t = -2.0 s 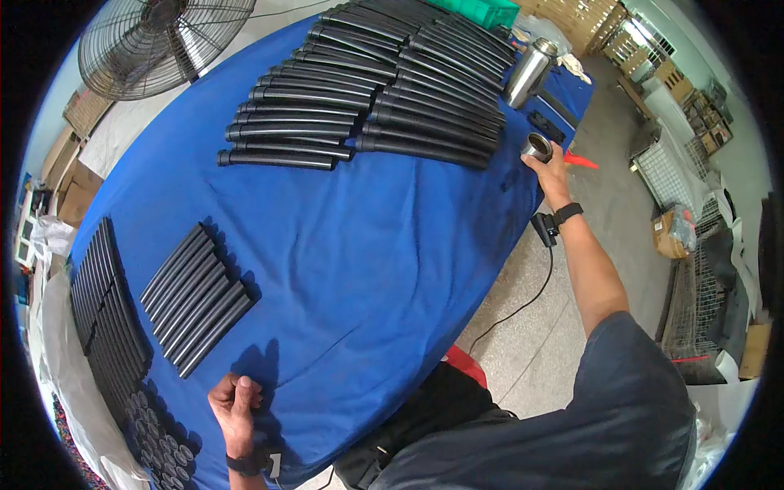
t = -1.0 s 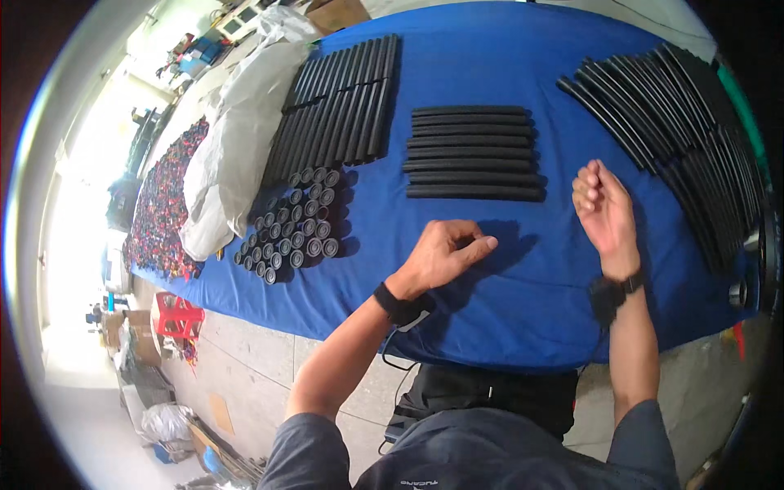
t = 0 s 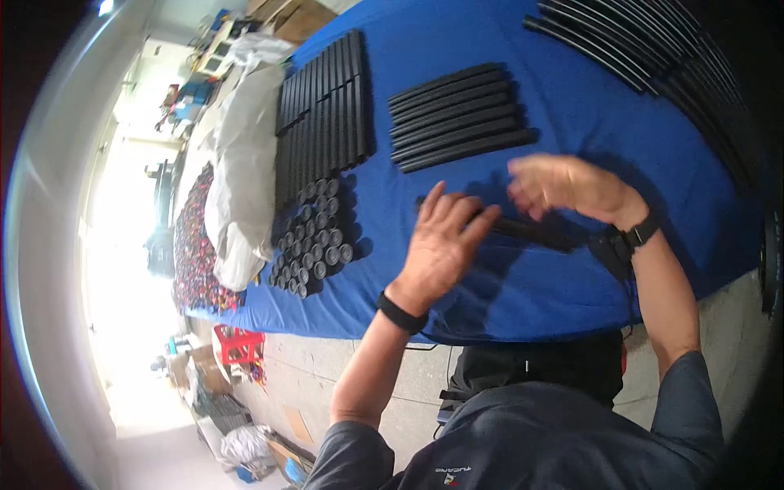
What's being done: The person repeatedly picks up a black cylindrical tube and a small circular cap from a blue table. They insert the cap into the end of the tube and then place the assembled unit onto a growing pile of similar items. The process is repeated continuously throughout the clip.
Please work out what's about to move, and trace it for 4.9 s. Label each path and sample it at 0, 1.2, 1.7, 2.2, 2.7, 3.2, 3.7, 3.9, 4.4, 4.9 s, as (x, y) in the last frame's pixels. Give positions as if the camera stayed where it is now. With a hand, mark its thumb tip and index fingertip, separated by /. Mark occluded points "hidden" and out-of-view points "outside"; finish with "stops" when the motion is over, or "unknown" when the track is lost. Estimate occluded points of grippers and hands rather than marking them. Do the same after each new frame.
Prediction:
black plastic tube: (500, 225) (533, 218) (614, 294) (597, 290) (647, 256) (607, 283) (612, 279) (619, 270) (607, 287) (618, 285)
round black cap: hidden (476, 240) (554, 311) (540, 305) (566, 295) (568, 303) (545, 291) (527, 259) (524, 253) (545, 264)
left hand: (476, 232)/(496, 208) (453, 223)/(471, 194) (596, 329)/(603, 276) (578, 317)/(586, 267) (597, 297)/(606, 270) (602, 308)/(610, 273) (561, 280)/(580, 245) (509, 246)/(528, 223) (501, 225)/(532, 228) (518, 226)/(554, 245)
right hand: (543, 198)/(514, 168) (556, 255)/(544, 222) (621, 303)/(632, 271) (615, 313)/(616, 275) (673, 262)/(668, 238) (628, 286)/(644, 260) (620, 302)/(631, 275) (625, 299)/(621, 285) (612, 313)/(609, 304) (624, 314)/(613, 298)

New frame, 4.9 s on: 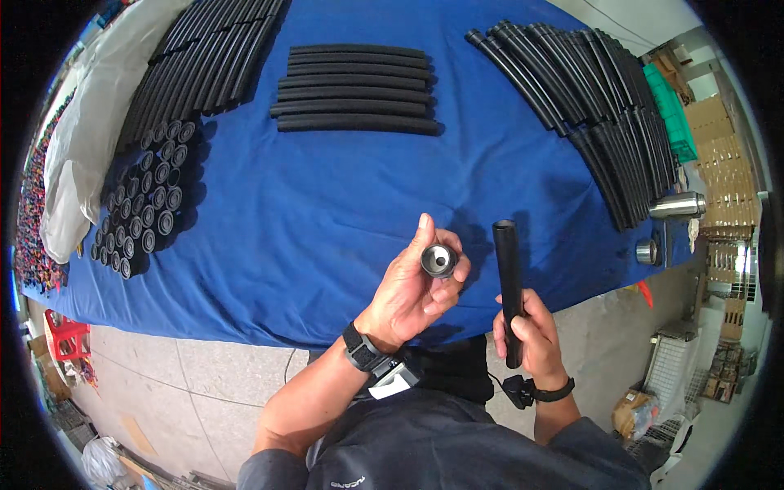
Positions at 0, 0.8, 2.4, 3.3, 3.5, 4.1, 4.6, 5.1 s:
black plastic tube: (510, 289) (417, 309) (394, 296) (394, 277) (389, 270) (385, 267) (388, 273) (399, 256)
round black cap: (439, 260) (367, 243) (341, 246) (331, 208) (331, 197) (321, 191) (327, 191) (344, 186)
left hand: (411, 214)/(452, 241) (326, 198)/(376, 224) (302, 197)/(339, 225) (304, 161)/(329, 192) (314, 150)/(332, 181) (309, 147)/(319, 178) (308, 147)/(323, 175) (366, 158)/(363, 174)
right hand: (517, 316)/(498, 301) (437, 337)/(419, 343) (415, 350)/(419, 295) (433, 331)/(412, 287) (410, 326)/(391, 301) (403, 307)/(381, 300) (401, 316)/(381, 305) (418, 316)/(404, 288)

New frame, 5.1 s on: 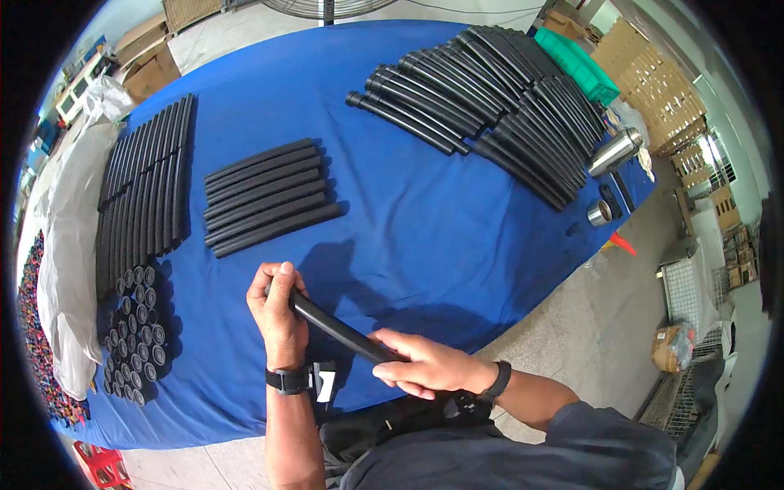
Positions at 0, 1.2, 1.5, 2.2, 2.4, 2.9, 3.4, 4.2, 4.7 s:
black plastic tube: (343, 332) (356, 233) (427, 83) (424, 89) (424, 86) hidden hidden hidden hidden
black plastic tube: (277, 229) (277, 229) (277, 229) (277, 229) (277, 229) (277, 229) (278, 229) (278, 229) (289, 247)
round black cap: (278, 292) (284, 225) (383, 62) (380, 73) (378, 72) hidden hidden hidden hidden
left hand: (286, 264)/(290, 276) (306, 279)/(285, 232) (337, 279)/(332, 241) (348, 281)/(343, 247) (350, 280)/(345, 246) (344, 271)/(349, 253) (303, 262)/(282, 223) (294, 267)/(280, 233) (267, 272)/(270, 236)
right hand: (376, 376)/(362, 355) (404, 256)/(401, 231) (451, 111)/(455, 94) (452, 106)/(458, 91) (454, 102)/(460, 88) (402, 197)/(393, 200) (400, 171)/(386, 165) (396, 139)/(388, 137) (398, 143)/(382, 138)

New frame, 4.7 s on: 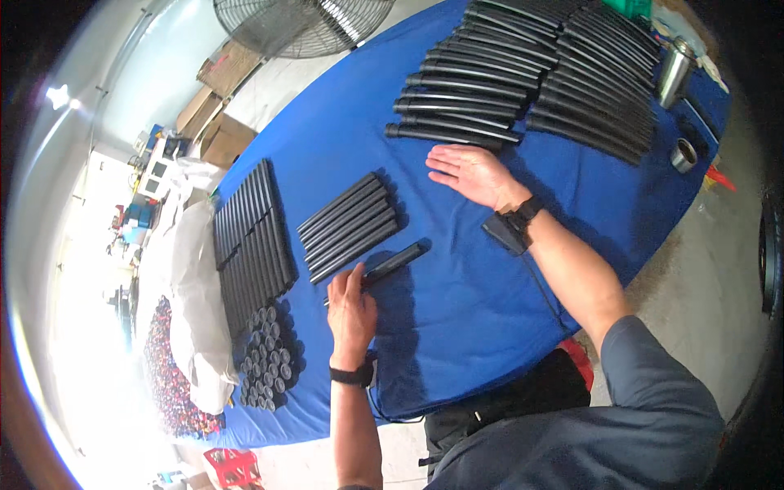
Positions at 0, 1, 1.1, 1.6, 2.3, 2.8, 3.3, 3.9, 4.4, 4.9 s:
black plastic tube: (379, 271) (371, 300) (370, 302) (368, 298) (486, 346) (481, 355) (501, 312) (465, 335) (483, 356) (500, 325)
round black cap: hidden hidden hidden (282, 312) (452, 370) (454, 371) (475, 358) (459, 356) (464, 368) (429, 340)
left hand: (364, 295)/(360, 266) (285, 315)/(267, 304) (285, 316)/(273, 304) (274, 311)/(275, 298) (489, 371)/(479, 327) (483, 373)/(479, 335) (495, 355)/(502, 322) (487, 348)/(474, 318) (497, 373)/(485, 337) (409, 333)/(412, 310)
right hand: (449, 149)/(434, 148) (396, 312)/(398, 310) (397, 315)/(399, 311) (396, 309)/(395, 307) (543, 322)/(542, 297) (545, 349)/(542, 326) (546, 294)/(534, 281) (514, 307)/(509, 280) (540, 351)/(536, 323) (533, 334)/(523, 319)

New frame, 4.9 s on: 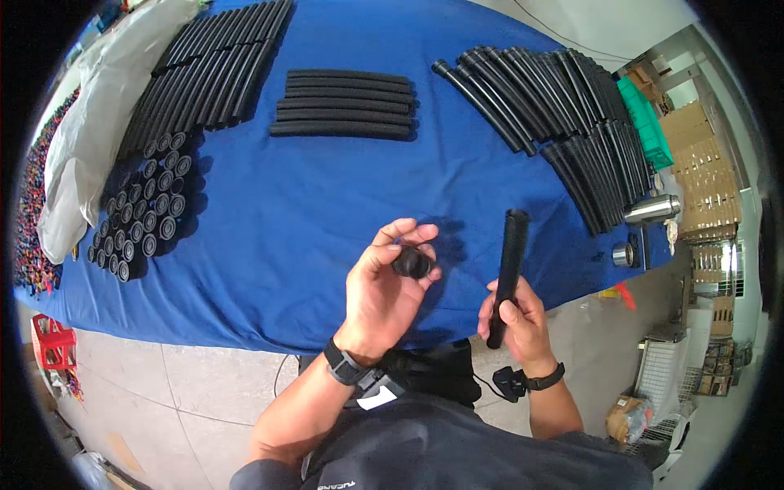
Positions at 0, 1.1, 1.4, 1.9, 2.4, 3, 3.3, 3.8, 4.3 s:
black plastic tube: (508, 276) (464, 294) (429, 300) (421, 300) (419, 295) (412, 298) (400, 288) (387, 251) (392, 262)
round black cap: (413, 261) (385, 226) (392, 226) (385, 232) (386, 230) (364, 244) (349, 237) (330, 189) (325, 187)
left hand: (394, 242)/(410, 219) (359, 189)/(393, 204) (368, 188)/(396, 206) (373, 200)/(394, 222) (361, 198)/(398, 214) (330, 195)/(367, 221) (328, 184)/(354, 211) (356, 184)/(346, 190) (346, 181)/(343, 187)
right hand: (507, 302)/(490, 287) (478, 310)/(453, 296) (456, 317)/(419, 310) (442, 327)/(419, 317) (433, 332)/(424, 309) (423, 344)/(420, 298) (418, 336)/(420, 287) (417, 288)/(404, 272) (424, 288)/(403, 297)

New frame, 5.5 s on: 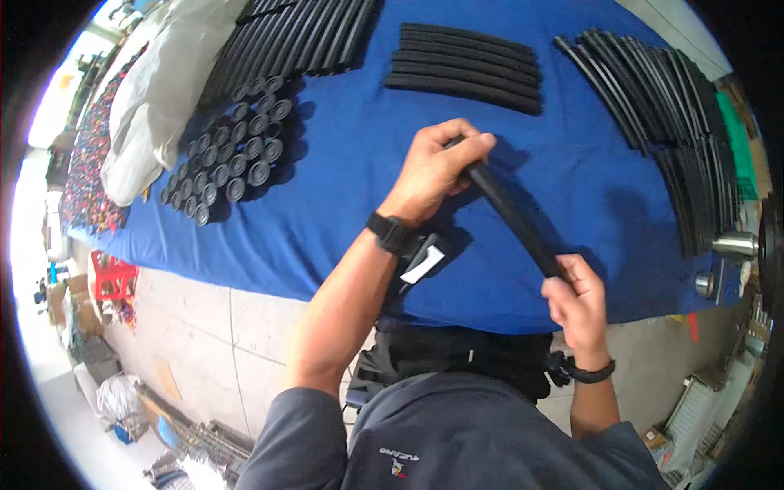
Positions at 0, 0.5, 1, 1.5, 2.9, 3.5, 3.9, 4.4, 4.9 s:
black plastic tube: (513, 218) (516, 224) (524, 224) (520, 222) (522, 217) (509, 214) (606, 193) (664, 196) (659, 188)
round black cap: (457, 147) (459, 146) (459, 143) (454, 142) (449, 138) (449, 147) (576, 140) (650, 158) (643, 154)
left hand: (489, 138)/(482, 156) (490, 133)/(483, 153) (488, 129)/(481, 149) (484, 129)/(479, 149) (482, 128)/(478, 144) (470, 140)/(462, 147) (495, 178)/(499, 130) (492, 167)/(502, 147) (493, 171)/(501, 147)
right hand: (548, 276)/(551, 265) (552, 276)/(542, 275) (543, 278)/(556, 262) (558, 279)/(554, 273) (552, 277)/(554, 270) (523, 263)/(538, 247) (616, 239)/(629, 230) (667, 226)/(676, 223) (666, 220)/(677, 213)

